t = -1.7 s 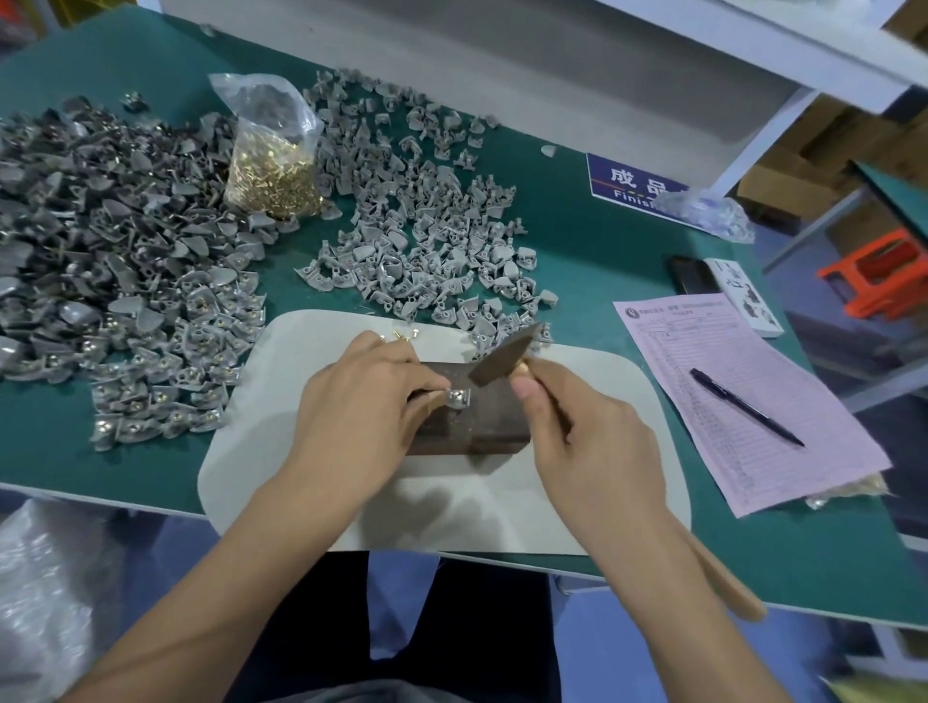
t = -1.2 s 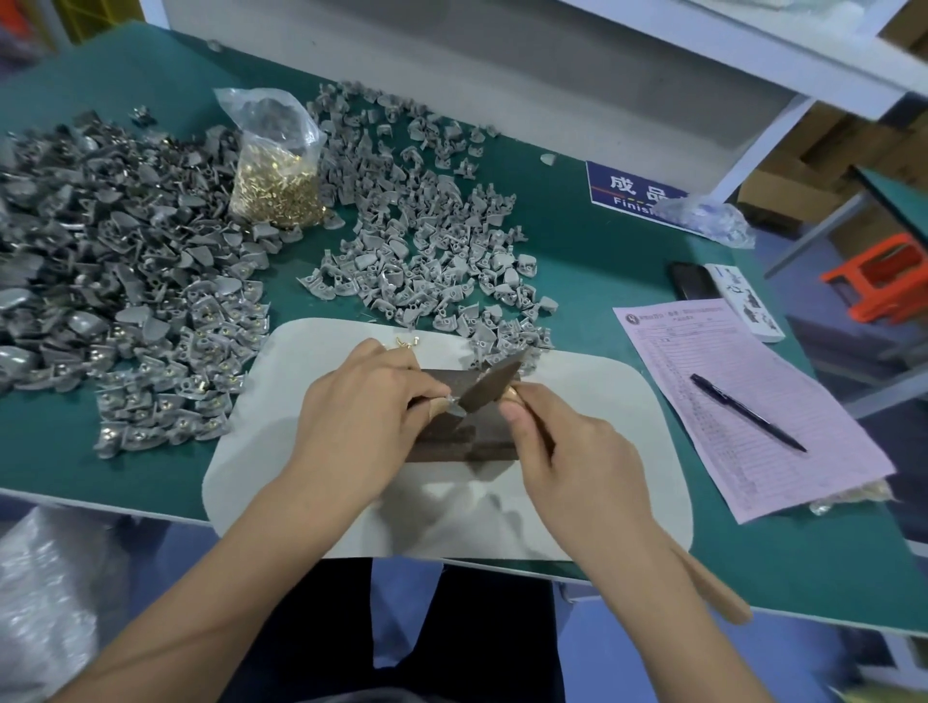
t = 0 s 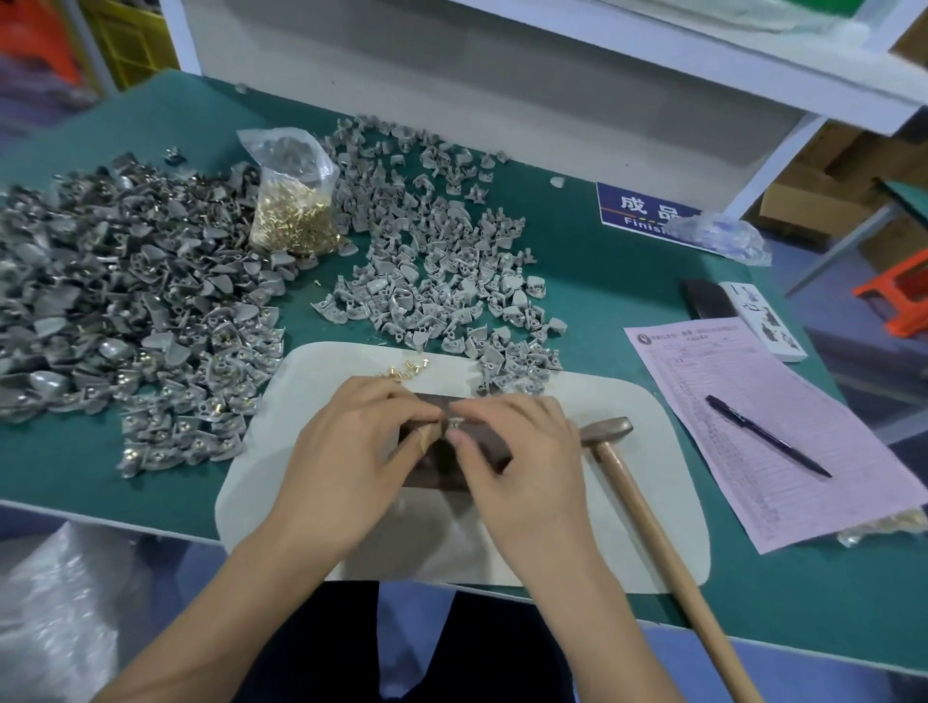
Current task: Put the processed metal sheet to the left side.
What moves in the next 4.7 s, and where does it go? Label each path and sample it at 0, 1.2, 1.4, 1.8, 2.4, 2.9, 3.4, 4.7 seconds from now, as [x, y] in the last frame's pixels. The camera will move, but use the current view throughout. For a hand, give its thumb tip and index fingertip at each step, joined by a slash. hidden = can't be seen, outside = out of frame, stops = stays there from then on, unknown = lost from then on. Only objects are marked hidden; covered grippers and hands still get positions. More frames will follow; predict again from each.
small grey metal piece: hidden hidden hidden hidden hidden hidden [505, 357] [462, 440]
left hand: [431, 430]/[439, 418] [316, 404]/[320, 394] [371, 387]/[367, 363] [381, 384]/[374, 389] [480, 358]/[480, 371] [514, 368]/[502, 353] [508, 359]/[505, 353] [450, 438]/[458, 429]
right hand: [459, 429]/[455, 407] [403, 369]/[399, 371] [462, 392]/[454, 390] [461, 388]/[455, 391] [482, 385]/[487, 360] [565, 424]/[564, 421] [559, 421]/[559, 419] [539, 425]/[537, 425]

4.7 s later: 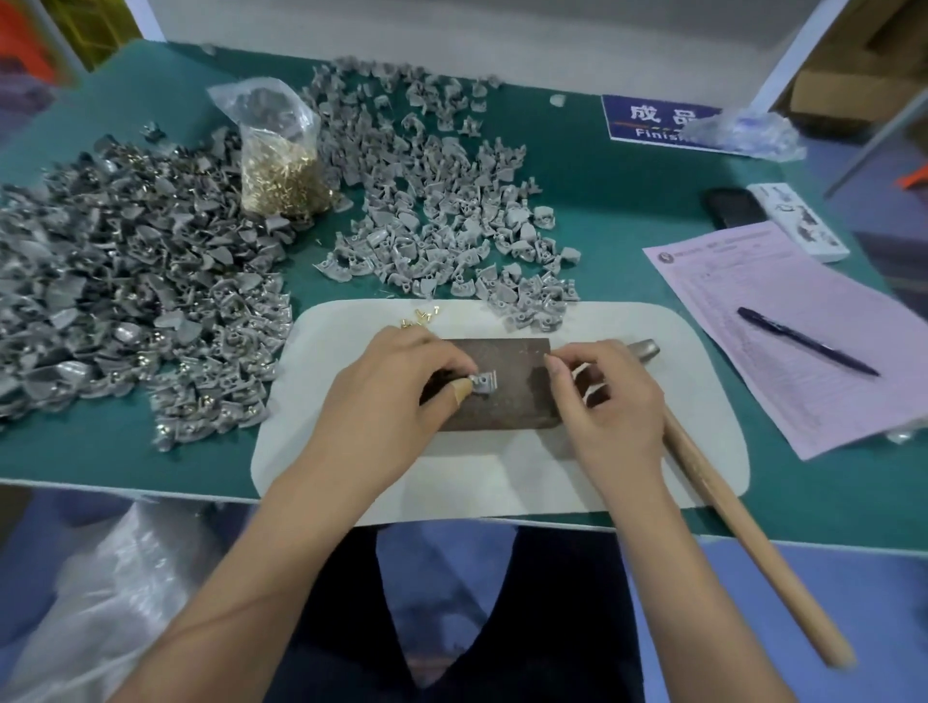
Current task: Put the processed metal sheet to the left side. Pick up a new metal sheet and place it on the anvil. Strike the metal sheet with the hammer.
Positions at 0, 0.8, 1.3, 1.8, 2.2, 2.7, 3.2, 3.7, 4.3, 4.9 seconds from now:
hammer with wooden handle: [703, 475] [703, 475] [703, 475] [703, 475] [703, 475] [703, 475] [634, 380] [551, 396] [549, 408] [566, 399]
right hand: [561, 360]/[559, 360] [479, 373]/[481, 381] [493, 386]/[485, 386] [483, 378]/[485, 393] [491, 381]/[490, 400] [583, 353]/[590, 331] [641, 370]/[616, 382] [556, 385]/[543, 398] [551, 405]/[529, 387] [566, 394]/[546, 375]

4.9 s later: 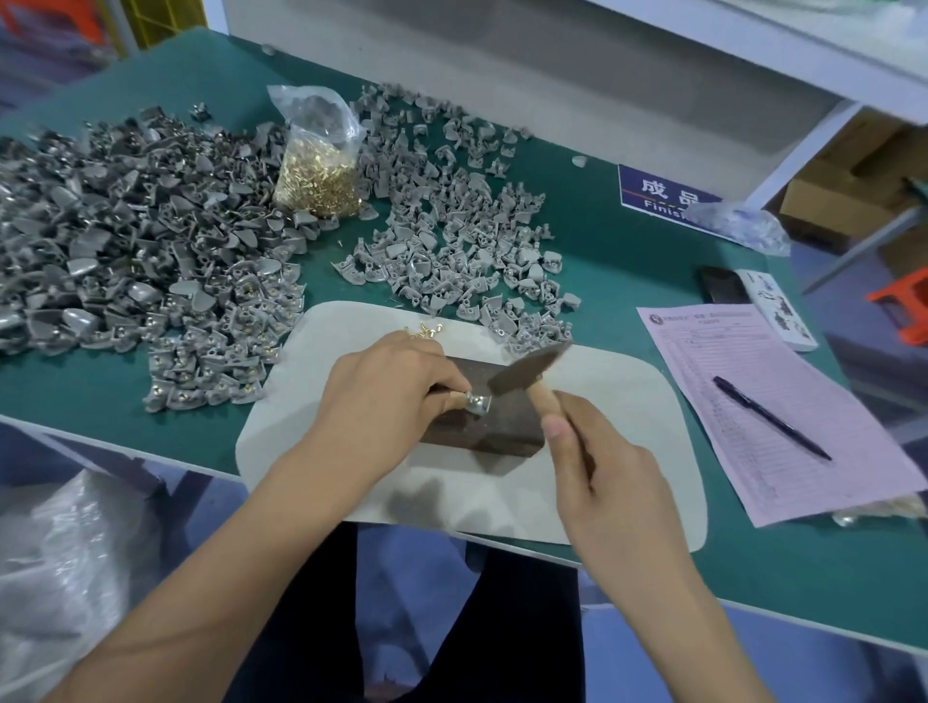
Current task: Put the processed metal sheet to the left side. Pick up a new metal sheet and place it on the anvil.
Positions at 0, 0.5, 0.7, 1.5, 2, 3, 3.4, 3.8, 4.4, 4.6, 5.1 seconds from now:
hammer with wooden handle: [557, 420] [615, 448] [617, 450] [620, 466] stops
small grey metal piece: [477, 403] [477, 405] [477, 405] [277, 386] stops
left hand: [471, 391]/[468, 385] [470, 393]/[466, 388] [465, 401]/[465, 394] [238, 435]/[252, 414] [375, 354]/[385, 338] [546, 348]/[541, 372] [566, 339]/[567, 333] [568, 351]/[564, 346] [461, 371]/[431, 381] [439, 367]/[417, 391] [433, 401]/[444, 395]
right hand: [557, 417]/[538, 399] [616, 450]/[606, 395] [570, 415]/[567, 390] [280, 373]/[283, 379] [484, 358]/[479, 355] [539, 378]/[548, 351] [608, 397]/[602, 392] [617, 423]/[616, 420] [496, 409]/[491, 396] [464, 397]/[455, 386] [454, 397]/[448, 388]

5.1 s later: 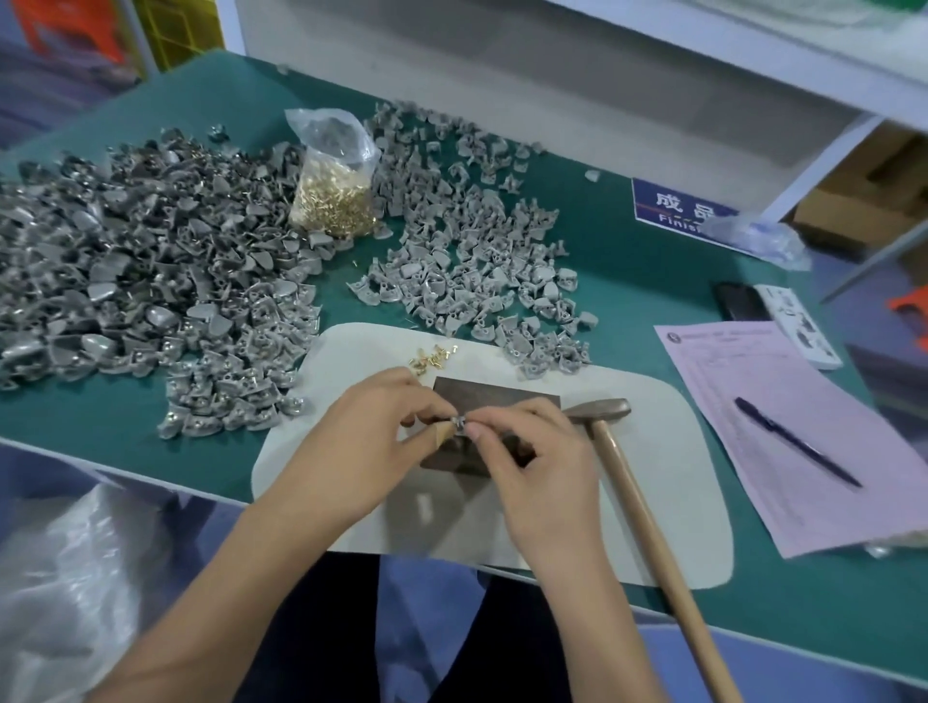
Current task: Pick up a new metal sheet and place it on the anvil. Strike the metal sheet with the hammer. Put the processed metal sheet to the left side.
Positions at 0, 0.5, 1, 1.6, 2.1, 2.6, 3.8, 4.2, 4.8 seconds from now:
hammer with wooden handle: [645, 522] [645, 522] [645, 522] [629, 482] [566, 465] [588, 448] [658, 480] [658, 511] [658, 511]
small grey metal piece: [458, 425] [459, 421] [462, 426] [473, 428] [476, 429] [474, 430] [474, 430] [455, 447] [272, 448]
left hand: [451, 429]/[463, 423] [449, 427]/[460, 423] [459, 425]/[460, 410] [461, 423]/[462, 425] [465, 424]/[465, 420] [466, 427]/[460, 420] [467, 436]/[467, 426] [442, 453]/[445, 449] [269, 466]/[262, 459]
right hand: [472, 425]/[467, 416] [469, 411]/[468, 427] [470, 418]/[456, 417] [601, 461]/[630, 455] [552, 438]/[535, 472] [592, 435]/[553, 411] [649, 465]/[647, 428] [466, 452]/[461, 441] [288, 449]/[285, 451]

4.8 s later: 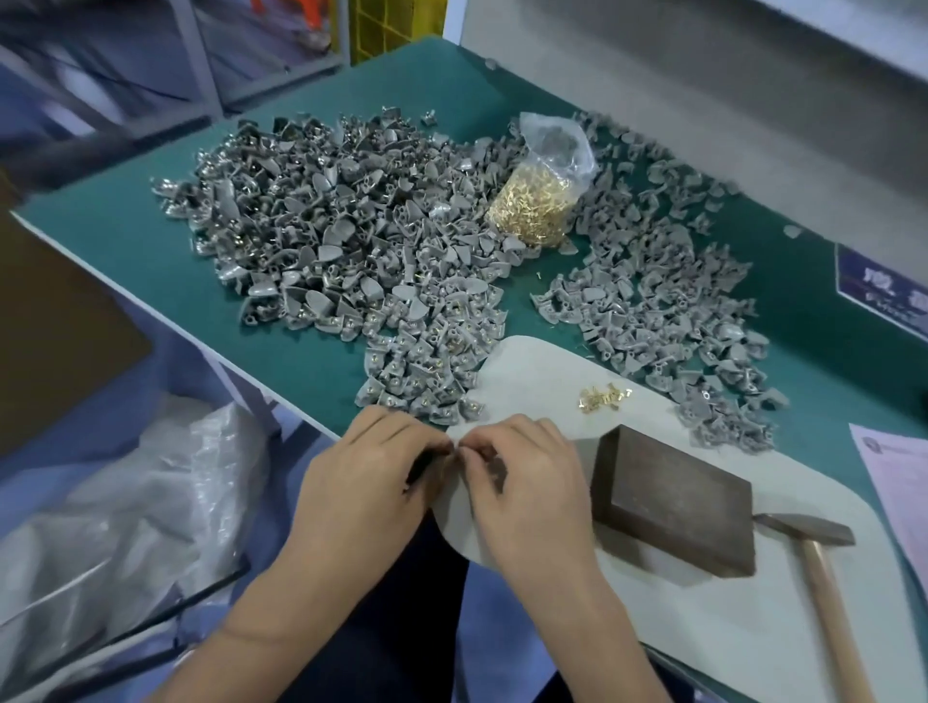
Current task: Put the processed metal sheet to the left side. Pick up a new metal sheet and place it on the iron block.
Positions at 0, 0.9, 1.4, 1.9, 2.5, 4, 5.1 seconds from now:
small grey metal piece: hidden hidden hidden hidden hidden [710, 447] [671, 484]
left hand: [446, 463]/[444, 455] [595, 396]/[582, 385] [628, 402]/[621, 406] [583, 415]/[583, 401] [728, 464]/[727, 478] [721, 458]/[733, 442] [670, 486]/[667, 476]
right hand: [467, 452]/[466, 454] [724, 471]/[707, 460] [734, 478]/[722, 465] [694, 476]/[683, 474] [727, 486]/[730, 462] [803, 505]/[810, 500] [680, 488]/[679, 479]

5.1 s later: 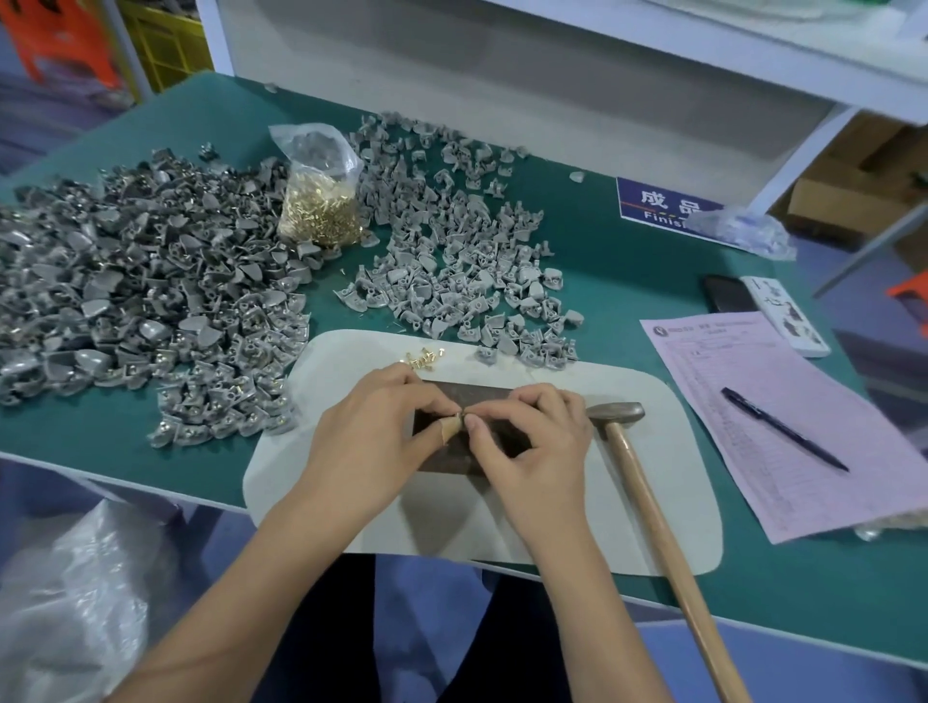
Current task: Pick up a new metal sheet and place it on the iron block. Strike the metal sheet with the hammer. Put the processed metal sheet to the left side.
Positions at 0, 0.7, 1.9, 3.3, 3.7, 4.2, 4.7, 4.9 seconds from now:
hammer with wooden handle: [655, 525] [655, 525] [613, 447] [568, 449] [645, 468] [631, 482] stops
small grey metal piece: [463, 416] [464, 422] [471, 421] [470, 422] [470, 422] [343, 437] [285, 433] [266, 412]
left hand: [461, 418]/[458, 411] [456, 417]/[456, 410] [463, 414]/[463, 407] [463, 412]/[462, 409] [459, 415]/[459, 412] [330, 447]/[335, 429] [226, 470]/[231, 451] [212, 462]/[217, 448]
right hand: [471, 417]/[468, 410] [472, 419]/[470, 424] [612, 420]/[585, 437] [553, 436]/[547, 401] [633, 456]/[634, 409] [353, 432]/[352, 416] [299, 436]/[298, 434] [274, 407]/[270, 404]

